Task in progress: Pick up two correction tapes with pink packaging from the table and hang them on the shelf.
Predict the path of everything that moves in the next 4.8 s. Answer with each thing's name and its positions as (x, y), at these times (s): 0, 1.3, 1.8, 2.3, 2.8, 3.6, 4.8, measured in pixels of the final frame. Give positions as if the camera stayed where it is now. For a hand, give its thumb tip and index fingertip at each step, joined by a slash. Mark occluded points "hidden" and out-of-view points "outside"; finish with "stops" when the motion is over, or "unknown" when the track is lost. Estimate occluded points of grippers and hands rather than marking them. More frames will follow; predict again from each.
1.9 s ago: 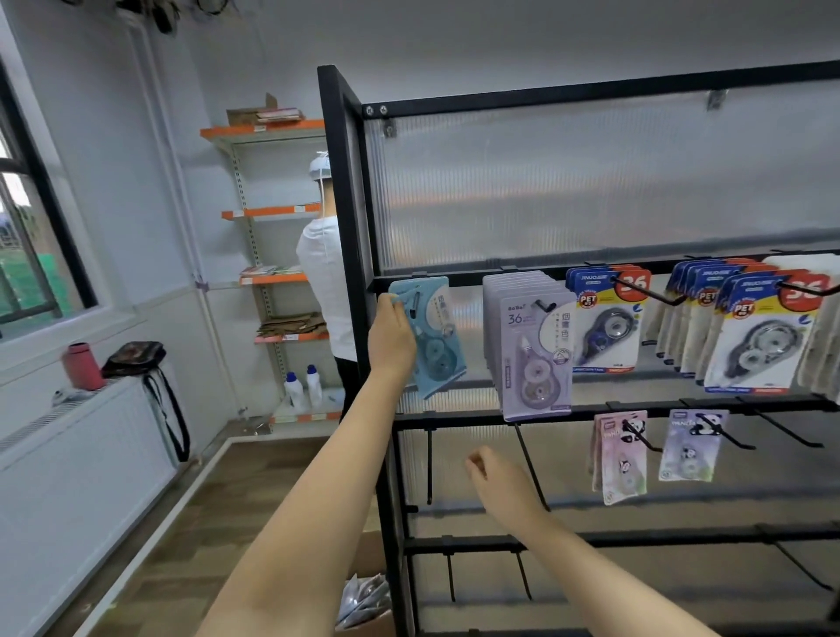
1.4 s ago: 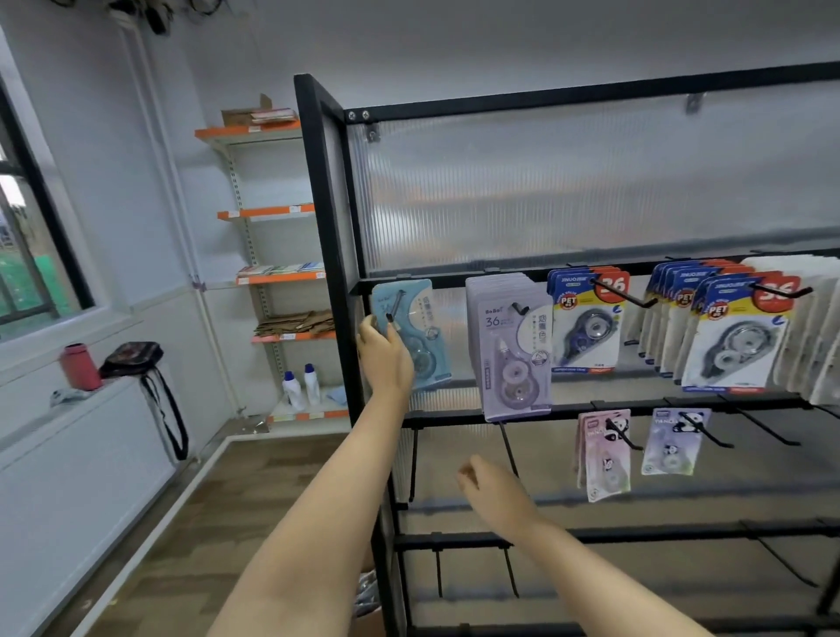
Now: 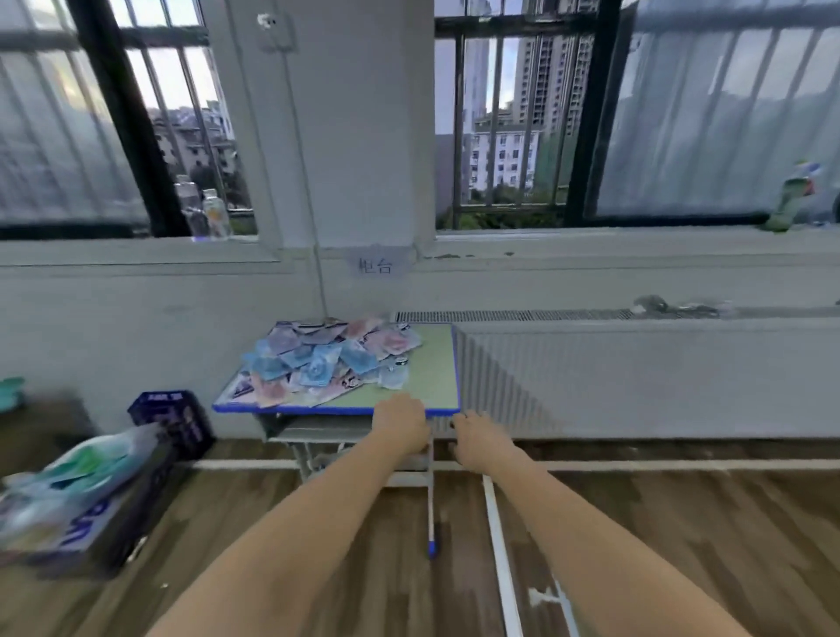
peach-pink correction tape pack: hidden (367, 311) (369, 317) (389, 305) (417, 318) (575, 384) hidden
light pink 30m correction tape pack: hidden (385, 331) (389, 335) (409, 330) (449, 332) (617, 434) hidden
left hand: (427, 419)/(411, 408) (372, 323)/(365, 314) (374, 330)/(363, 312) (393, 311)/(380, 298) (428, 313)/(414, 312) (581, 383)/(587, 378) unknown
right hand: (454, 437)/(459, 418) (389, 332)/(405, 333) (389, 340)/(410, 338) (406, 336)/(429, 338) (436, 337)/(457, 346) (604, 446)/(621, 461) unknown

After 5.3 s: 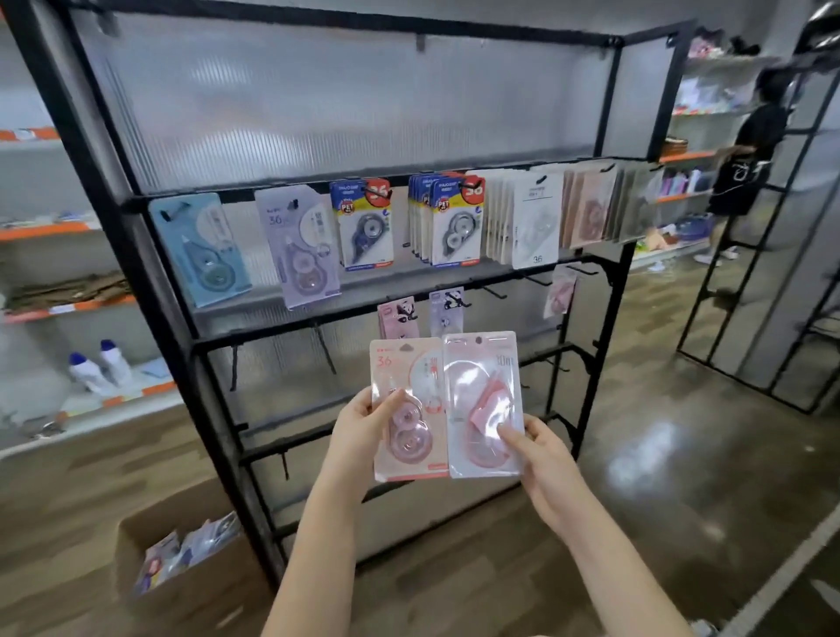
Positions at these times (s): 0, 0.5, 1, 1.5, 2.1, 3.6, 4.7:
peach-pink correction tape pack: (408, 408) (417, 390) (522, 348) (594, 296) (575, 215) (546, 214) (546, 214)
light pink 30m correction tape pack: (483, 403) (485, 392) (576, 343) (648, 296) (638, 264) (612, 313) (575, 314)
left hand: (403, 392)/(409, 390) (421, 366)/(421, 367) (524, 324)/(524, 329) (606, 272)/(602, 272) (614, 191)/(610, 193) (588, 276)/(584, 277) (553, 326)/(544, 331)
right hand: (497, 425)/(491, 414) (501, 398)/(490, 398) (586, 345)/(579, 347) (662, 293)/(655, 295) (662, 262)/(660, 263) (640, 303)/(630, 309) (594, 303)/(588, 312)

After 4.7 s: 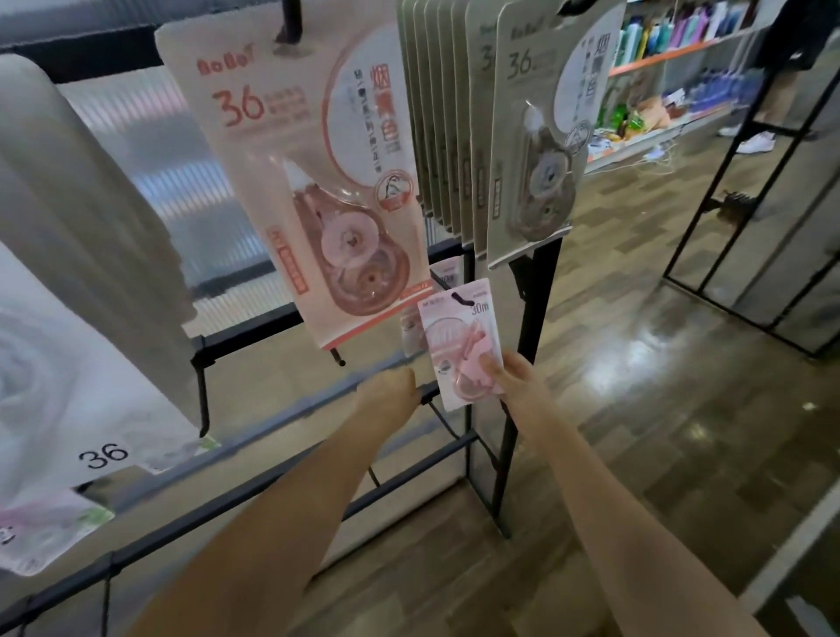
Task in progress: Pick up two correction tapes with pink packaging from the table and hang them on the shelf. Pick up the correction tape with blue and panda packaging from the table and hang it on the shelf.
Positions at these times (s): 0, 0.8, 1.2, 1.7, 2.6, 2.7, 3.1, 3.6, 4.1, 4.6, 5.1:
light pink 30m correction tape pack: (462, 344) (420, 338) stops
left hand: (412, 380)/(402, 384) (337, 508)/(320, 489) outside unknown
right hand: (474, 352)/(472, 358) (382, 482)/(382, 458) outside unknown

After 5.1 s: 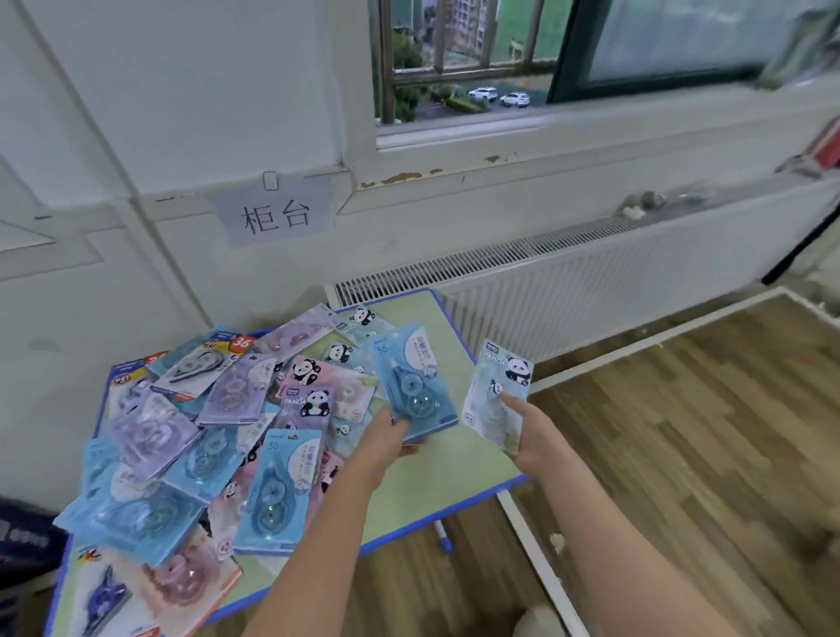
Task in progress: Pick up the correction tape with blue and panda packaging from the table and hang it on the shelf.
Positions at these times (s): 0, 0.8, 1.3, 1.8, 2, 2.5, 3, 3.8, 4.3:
blue correction tape pack: (413, 382) outside hidden hidden hidden hidden hidden hidden hidden
green panda correction tape pack: (497, 395) outside hidden hidden hidden hidden hidden hidden hidden
left hand: (408, 420)/(414, 404) outside unknown
right hand: (495, 394)/(485, 393) outside unknown

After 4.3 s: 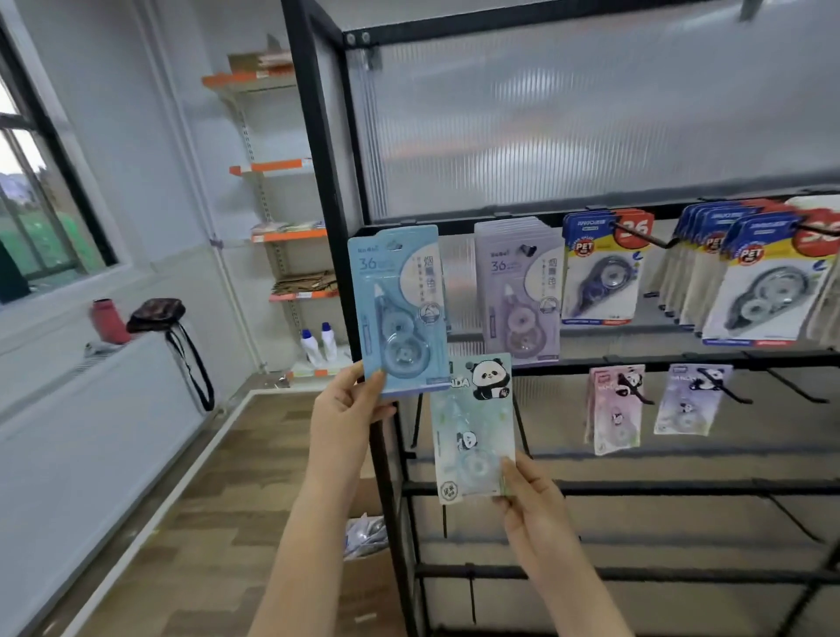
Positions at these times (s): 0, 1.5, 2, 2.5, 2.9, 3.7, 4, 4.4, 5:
blue correction tape pack: (402, 311) (405, 289) stops
green panda correction tape pack: (474, 428) (705, 498) outside (824, 442) (787, 422) (747, 401) stops
left hand: (380, 370)/(388, 358) (634, 436)/(632, 435) (767, 507)/(738, 499) (744, 524)/(719, 530) (725, 481)/(701, 486) (551, 613)/(537, 598) outside unknown
right hand: (494, 462)/(483, 450) (723, 540)/(709, 513) outside (838, 463)/outside (796, 442)/(800, 441) (596, 613)/(577, 606) outside unknown

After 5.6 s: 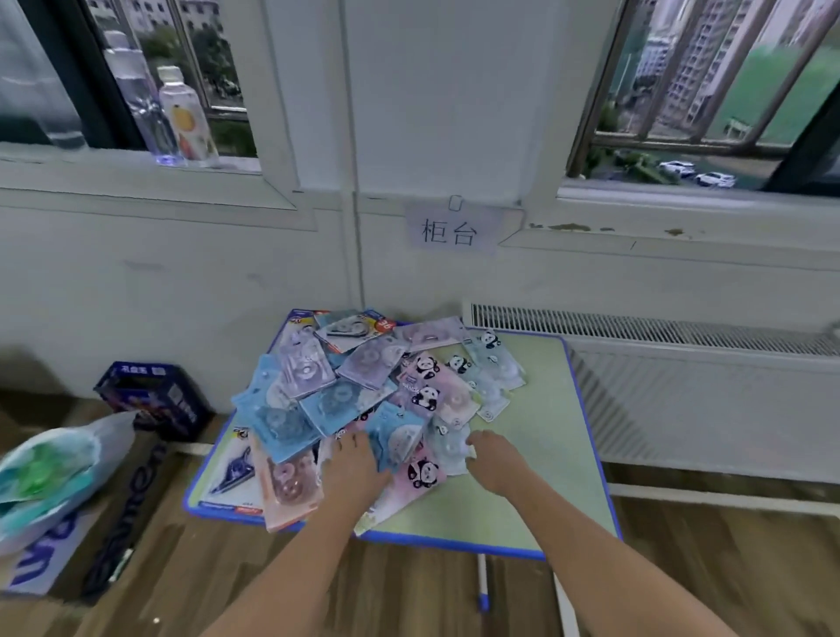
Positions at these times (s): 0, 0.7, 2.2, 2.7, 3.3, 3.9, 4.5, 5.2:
blue correction tape pack: (392, 435) (401, 427) (664, 388) hidden hidden hidden hidden hidden
green panda correction tape pack: (495, 357) (493, 353) (786, 456) hidden hidden hidden hidden hidden
left hand: (392, 463)/(358, 426) (406, 436)/(373, 413) (660, 389)/(663, 380) unknown
right hand: (472, 454)/(470, 439) (505, 375)/(502, 371) (775, 460)/(796, 457) unknown

